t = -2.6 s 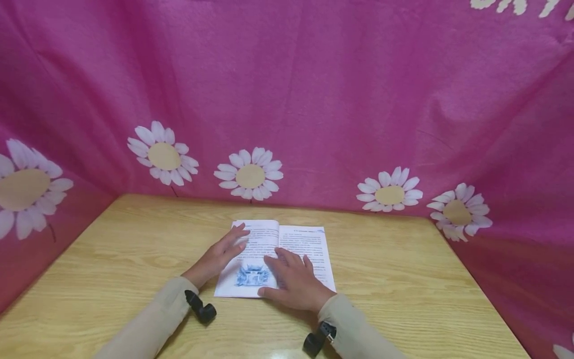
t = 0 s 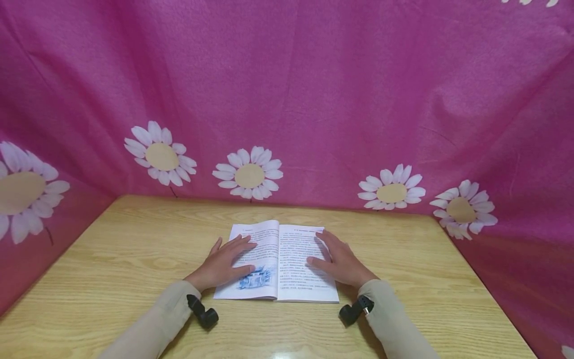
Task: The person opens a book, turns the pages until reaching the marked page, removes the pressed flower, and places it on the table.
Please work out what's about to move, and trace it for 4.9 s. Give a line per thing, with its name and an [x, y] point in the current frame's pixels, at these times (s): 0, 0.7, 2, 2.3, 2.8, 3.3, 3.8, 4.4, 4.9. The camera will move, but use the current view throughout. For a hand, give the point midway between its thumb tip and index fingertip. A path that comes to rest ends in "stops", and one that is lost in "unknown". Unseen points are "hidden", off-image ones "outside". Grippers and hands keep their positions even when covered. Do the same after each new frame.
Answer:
right hand: [314, 244] [312, 250] [316, 242] [322, 234] [327, 242] [326, 242] [324, 235] [307, 241] [288, 257]

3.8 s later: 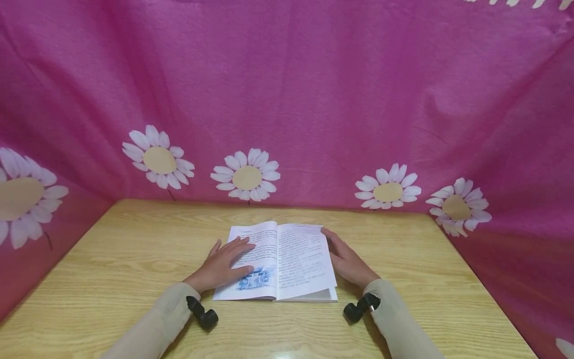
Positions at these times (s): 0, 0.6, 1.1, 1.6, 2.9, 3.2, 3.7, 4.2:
right hand: [322, 235] [305, 241] [286, 257] [276, 264] [268, 280] [268, 281] [268, 281] [272, 269]

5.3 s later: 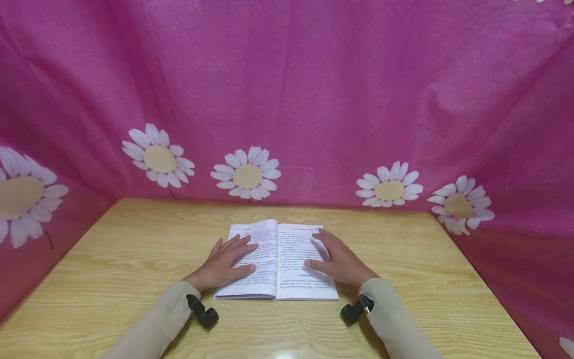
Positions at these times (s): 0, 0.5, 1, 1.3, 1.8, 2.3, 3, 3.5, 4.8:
right hand: [311, 246] [314, 248] [313, 251] [313, 251] [313, 248] [321, 234] [323, 240] [322, 239] [289, 251]

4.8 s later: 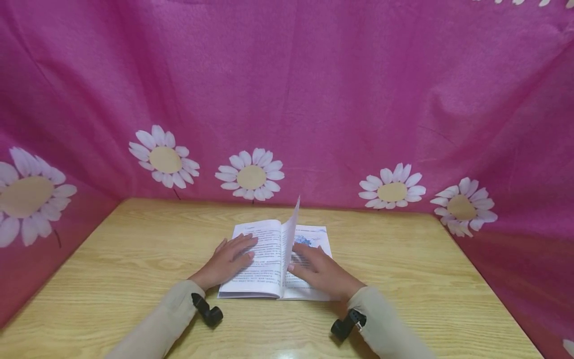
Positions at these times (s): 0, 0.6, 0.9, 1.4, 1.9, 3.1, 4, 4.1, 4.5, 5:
left hand: [261, 243] [245, 226] [242, 225] [239, 223] [242, 223] [266, 250] unknown
right hand: [293, 252] [282, 260] [279, 264] [275, 270] [273, 271] [272, 271] [305, 247] [306, 248] [313, 247] [314, 249]

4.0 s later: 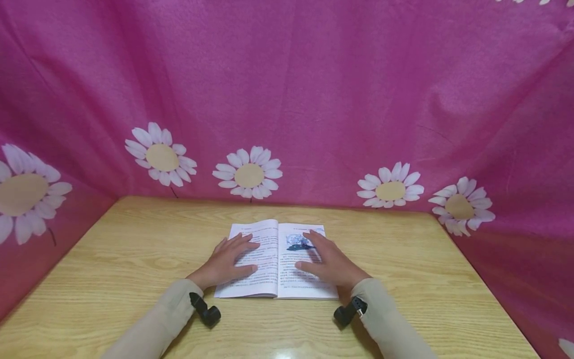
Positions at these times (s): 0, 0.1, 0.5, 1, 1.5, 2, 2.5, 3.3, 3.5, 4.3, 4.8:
right hand: [302, 246] [304, 247] [311, 246] [312, 248] [312, 250] [312, 250] [315, 240] [324, 236] [326, 240] [325, 232] [315, 232]

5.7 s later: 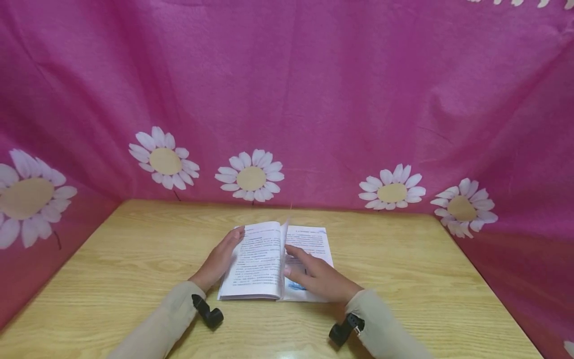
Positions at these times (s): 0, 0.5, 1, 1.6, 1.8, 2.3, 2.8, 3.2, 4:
left hand: [248, 227] [238, 223] [235, 222] [235, 222] [235, 221] [242, 224] [251, 230] [256, 235] [269, 254]
right hand: [288, 254] [280, 260] [277, 267] [274, 274] [273, 274] [273, 276] [271, 281] [269, 284] [271, 278]

